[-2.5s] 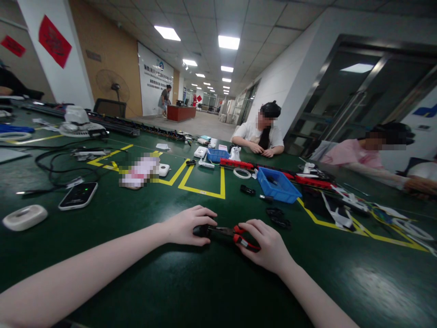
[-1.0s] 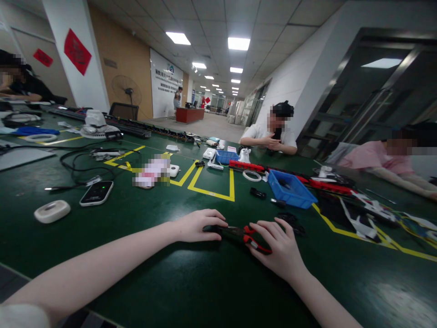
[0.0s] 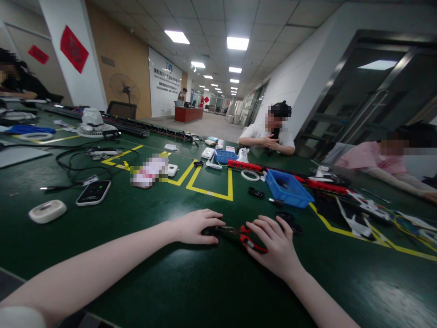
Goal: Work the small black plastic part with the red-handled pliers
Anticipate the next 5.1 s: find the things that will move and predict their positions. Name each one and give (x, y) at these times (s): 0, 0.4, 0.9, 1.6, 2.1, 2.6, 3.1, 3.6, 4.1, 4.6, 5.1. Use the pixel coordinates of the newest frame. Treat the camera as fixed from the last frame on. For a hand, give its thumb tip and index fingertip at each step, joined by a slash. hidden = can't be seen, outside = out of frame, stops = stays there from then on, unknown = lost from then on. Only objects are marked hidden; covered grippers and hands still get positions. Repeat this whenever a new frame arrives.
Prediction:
right hand: (250, 239)/(246, 224) (251, 239)/(245, 224) (249, 241)/(247, 228) (248, 244)/(246, 227) (247, 247)/(244, 231) (246, 248)/(243, 232) (245, 245)/(243, 225) stops

